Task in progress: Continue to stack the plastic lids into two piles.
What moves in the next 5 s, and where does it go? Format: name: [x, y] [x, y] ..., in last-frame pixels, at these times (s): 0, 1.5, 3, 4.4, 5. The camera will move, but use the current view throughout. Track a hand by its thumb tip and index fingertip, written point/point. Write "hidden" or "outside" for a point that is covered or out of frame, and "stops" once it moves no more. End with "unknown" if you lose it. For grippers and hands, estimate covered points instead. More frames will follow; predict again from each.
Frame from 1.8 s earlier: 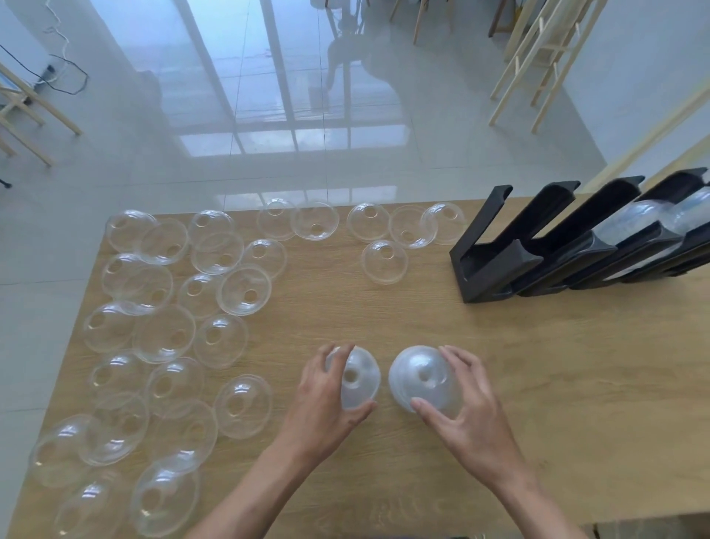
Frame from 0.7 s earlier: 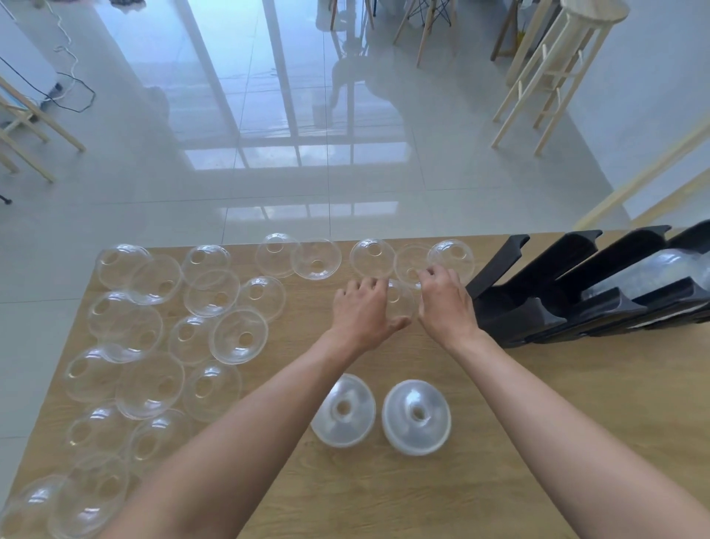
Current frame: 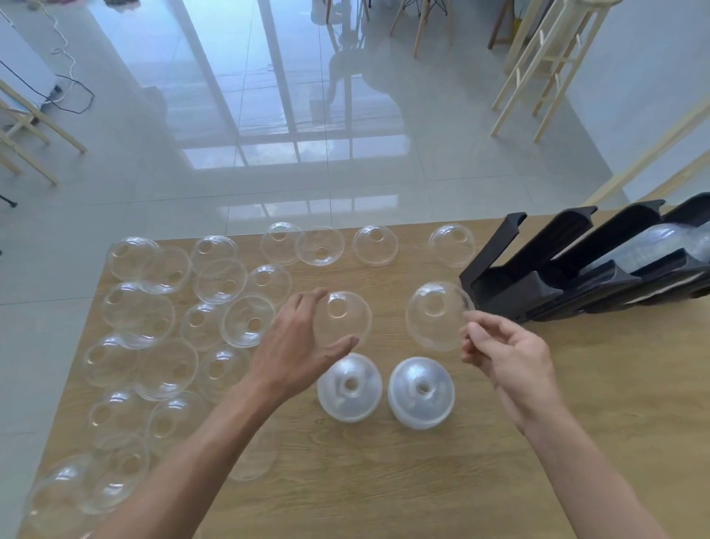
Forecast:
stack of clear dome lids: [349, 387] [349, 387] [354, 380] [323, 421] [323, 421]
stack of clear dome lids: [420, 392] [420, 392] [419, 390] [405, 427] [405, 427]
clear dome lid: [375, 244] [375, 244] [353, 381] hidden hidden
clear dome lid: [451, 244] [451, 244] [419, 388] hidden hidden
clear dome lid: [319, 246] [319, 246] [319, 246] [314, 248] [366, 257]
left hand: [357, 338]/[325, 287] [362, 270]/[343, 235] [366, 402]/[348, 342] [275, 248]/[269, 214] [298, 256]/[283, 208]
right hand: [471, 330]/[467, 318] [412, 260]/[438, 240] [406, 407]/[424, 348] [339, 268]/[325, 254] [382, 267]/[379, 266]

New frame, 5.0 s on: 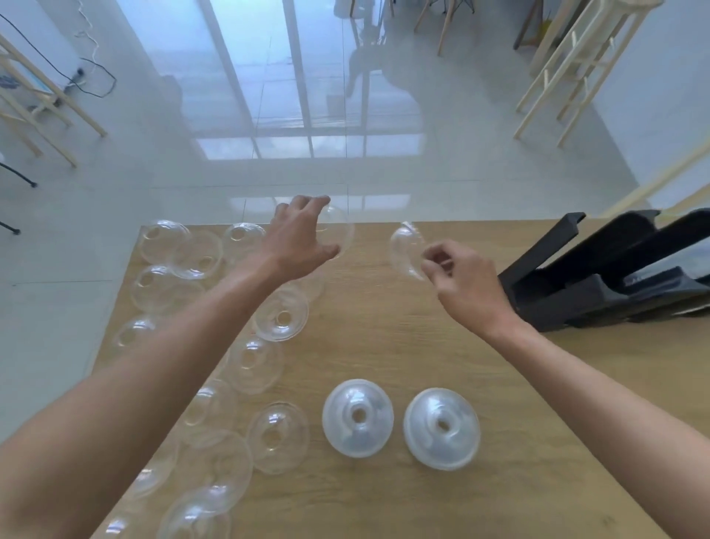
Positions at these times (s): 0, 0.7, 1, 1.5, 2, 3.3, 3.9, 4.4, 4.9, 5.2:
stack of clear dome lids: [357, 418] [365, 416] [369, 415] [378, 430] [380, 436] [331, 396] stops
stack of clear dome lids: [442, 428] [442, 428] [444, 433] [453, 424] [457, 423] [425, 397] stops
clear dome lid: [330, 230] [366, 420] hidden hidden hidden hidden hidden hidden hidden hidden
clear dome lid: [409, 251] [447, 422] hidden hidden hidden hidden hidden hidden hidden hidden
clear dome lid: [277, 437] [277, 437] [277, 437] [277, 437] [277, 437] [277, 437] [277, 437] [301, 456] [339, 498] [430, 432]
clear dome lid: [213, 470] [213, 470] [213, 470] [213, 470] [213, 470] [213, 470] [213, 470] [230, 465] [214, 451] [275, 385]
left hand: [338, 247]/[323, 197] [383, 449]/[373, 373] [389, 456]/[373, 374] [397, 472]/[380, 395] [406, 478]/[379, 401] [328, 449]/[278, 367] [216, 511]/[179, 429] [229, 513]/[231, 494] [183, 473]/[191, 473] [229, 413]/[239, 401]
right hand: [427, 262]/[423, 261] [494, 429]/[487, 420] [419, 462]/[474, 396] [412, 458]/[485, 403] [434, 451]/[477, 386] [399, 439]/[469, 370] [289, 525]/[317, 470] [283, 503]/[293, 454] outside/[332, 485] [404, 479]/[438, 419]

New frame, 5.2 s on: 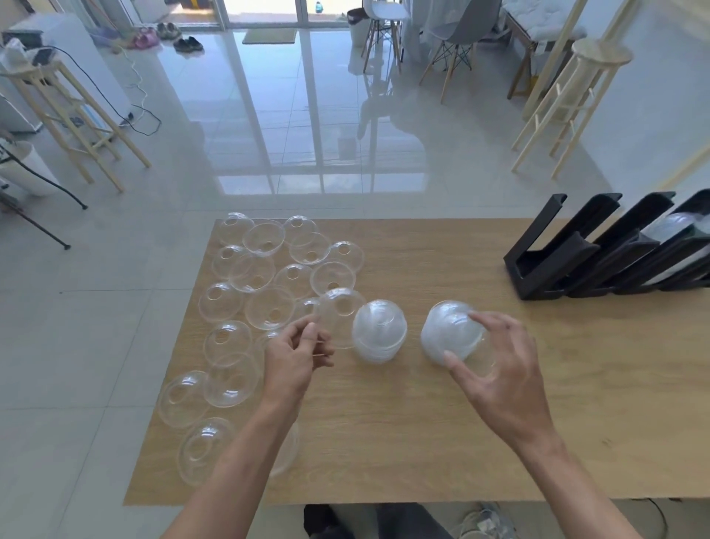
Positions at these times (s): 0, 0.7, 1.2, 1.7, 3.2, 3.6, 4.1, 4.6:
stack of clear dome lids: [378, 331] [381, 328] [372, 335] [325, 353] [315, 359] [315, 359] [329, 351] [328, 342]
stack of clear dome lids: [450, 331] [450, 330] [438, 335] [395, 353] [387, 357] [387, 357] [393, 351] [392, 347]
clear dome lid: [274, 447] [274, 447] [274, 447] [274, 447] [290, 433] [373, 382] hidden hidden
clear dome lid: [207, 450] [207, 450] [207, 450] [207, 450] [199, 429] [263, 362] hidden hidden
left hand: [311, 329]/[318, 321] [369, 352]/[347, 304] [398, 353]/[349, 309] [350, 373]/[295, 321] [207, 457]/[175, 407] [273, 383]/[244, 336] [343, 363]/[311, 320] [329, 351]/[293, 302]
right hand: [447, 356]/[469, 316] [434, 338]/[468, 292] [425, 345]/[456, 305] [377, 372]/[417, 318] [269, 460]/[299, 400] [353, 404]/[386, 353] [380, 366]/[406, 321] [373, 355]/[407, 308]

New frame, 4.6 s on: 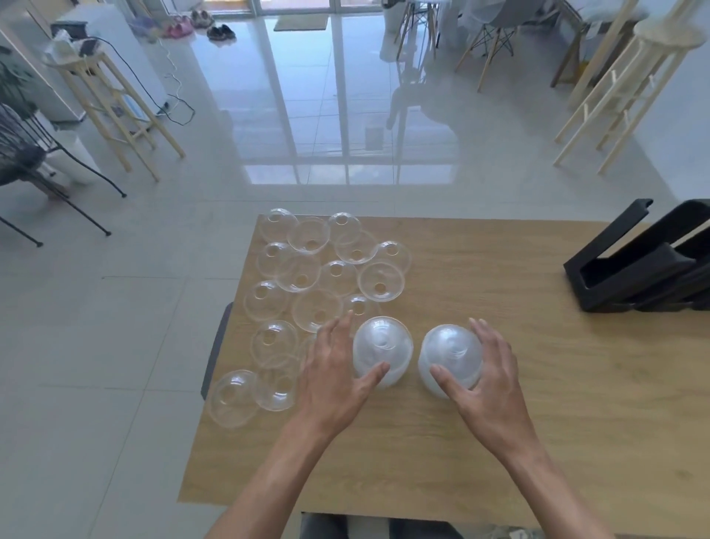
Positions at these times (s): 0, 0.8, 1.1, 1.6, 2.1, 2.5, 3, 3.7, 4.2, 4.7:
stack of clear dome lids: [382, 350] [379, 351] [379, 351] [379, 351] [385, 348] [386, 353] [314, 421] [288, 419] stops
stack of clear dome lids: [450, 359] [450, 359] [450, 359] [450, 359] [450, 359] [449, 358] [390, 407] [356, 416] stops
clear dome lid: [235, 398] [238, 397] [236, 396] [276, 343] [385, 344] hidden hidden hidden hidden hidden
clear dome lid: [277, 386] [277, 383] [273, 384] [388, 310] [457, 352] hidden hidden hidden hidden hidden
clear dome lid: [321, 355] [321, 355] [321, 355] [321, 355] [321, 355] [321, 355] [321, 355] [321, 355] [344, 360] [341, 360]
left hand: [387, 362]/[349, 307] [231, 421]/[230, 375] [239, 414]/[226, 371] [285, 361]/[265, 315] [400, 358]/[378, 309] [404, 379]/[378, 318] [324, 461]/[307, 383] [262, 354]/[242, 326] [289, 362]/[262, 321] [279, 368]/[257, 327]
right hand: [435, 369]/[472, 320] [288, 422]/[279, 397] [276, 408]/[273, 407] [397, 345]/[400, 340] [497, 353]/[486, 351] [426, 363]/[472, 326] [359, 433]/[398, 371] [339, 339]/[349, 343] [346, 350]/[372, 350] [338, 382]/[334, 331]

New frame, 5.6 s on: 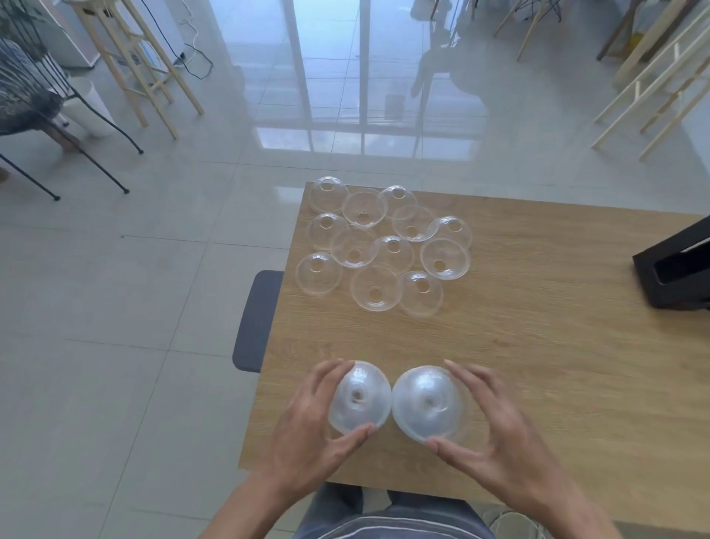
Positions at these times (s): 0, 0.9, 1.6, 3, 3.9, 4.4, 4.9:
stack of clear dome lids: [358, 398] [365, 381] [365, 381] [377, 371] [378, 362] stops
stack of clear dome lids: [428, 403] [432, 392] [432, 392] [444, 365] [447, 358] stops
clear dome lid: [376, 288] [376, 288] [365, 293] [381, 365] hidden hidden hidden
clear dome lid: [420, 293] [420, 293] [430, 307] [445, 362] hidden hidden hidden
clear dome lid: [318, 273] [318, 273] [318, 273] [318, 273] [321, 274] [347, 304] [381, 355]
clear dome lid: [445, 259] [445, 259] [445, 259] [445, 259] [443, 258] [492, 290] [449, 353]
left hand: [376, 426]/[353, 360] [351, 310]/[352, 286] [354, 312]/[354, 310] [402, 403]/[364, 324] [334, 287]/[310, 255] [358, 324]/[341, 272] [398, 390]/[379, 319]
right hand: [429, 448]/[443, 366] [446, 303]/[448, 280] [428, 328]/[433, 287] [434, 396]/[462, 330] [452, 285]/[448, 279] [528, 304]/[515, 296] [490, 343]/[491, 328]

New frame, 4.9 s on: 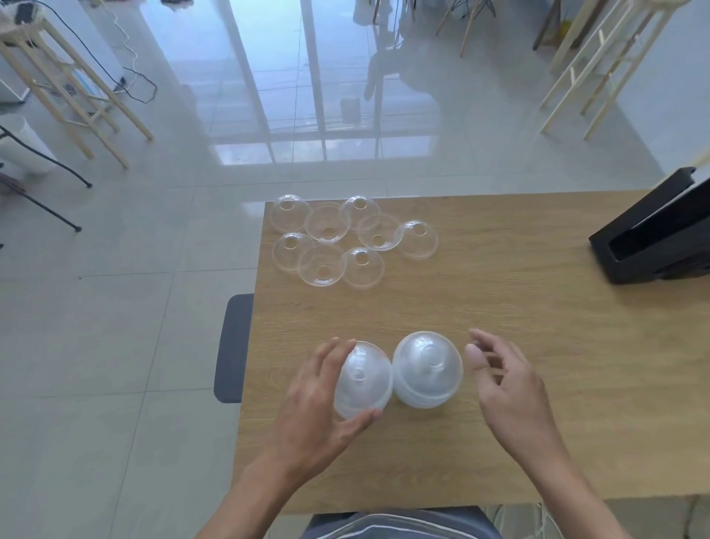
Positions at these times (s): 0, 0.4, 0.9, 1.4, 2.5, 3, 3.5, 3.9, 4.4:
clear dome lid: [322, 264] [322, 264] [322, 264] [324, 268] [360, 364] hidden hidden hidden hidden
clear dome lid: [417, 239] [417, 239] [417, 239] [423, 247] [429, 358] hidden hidden hidden hidden
clear dome lid: [379, 232] [379, 232] [379, 232] [379, 232] [379, 232] [379, 232] [379, 232] [379, 232] [394, 238]
left hand: [380, 411]/[353, 340] [378, 406]/[351, 336] [324, 323]/[307, 293] [318, 287]/[317, 283] [322, 373]/[326, 382] [393, 395]/[354, 323] [350, 337]/[332, 303] [366, 275]/[342, 253] [376, 288]/[354, 253]
right hand: [465, 349]/[465, 333] [410, 393]/[434, 324] [452, 288]/[458, 264] [424, 272]/[429, 242] [421, 391]/[425, 331] [414, 391]/[440, 324] [446, 348]/[458, 300] [410, 261]/[405, 240] [410, 250]/[405, 247]

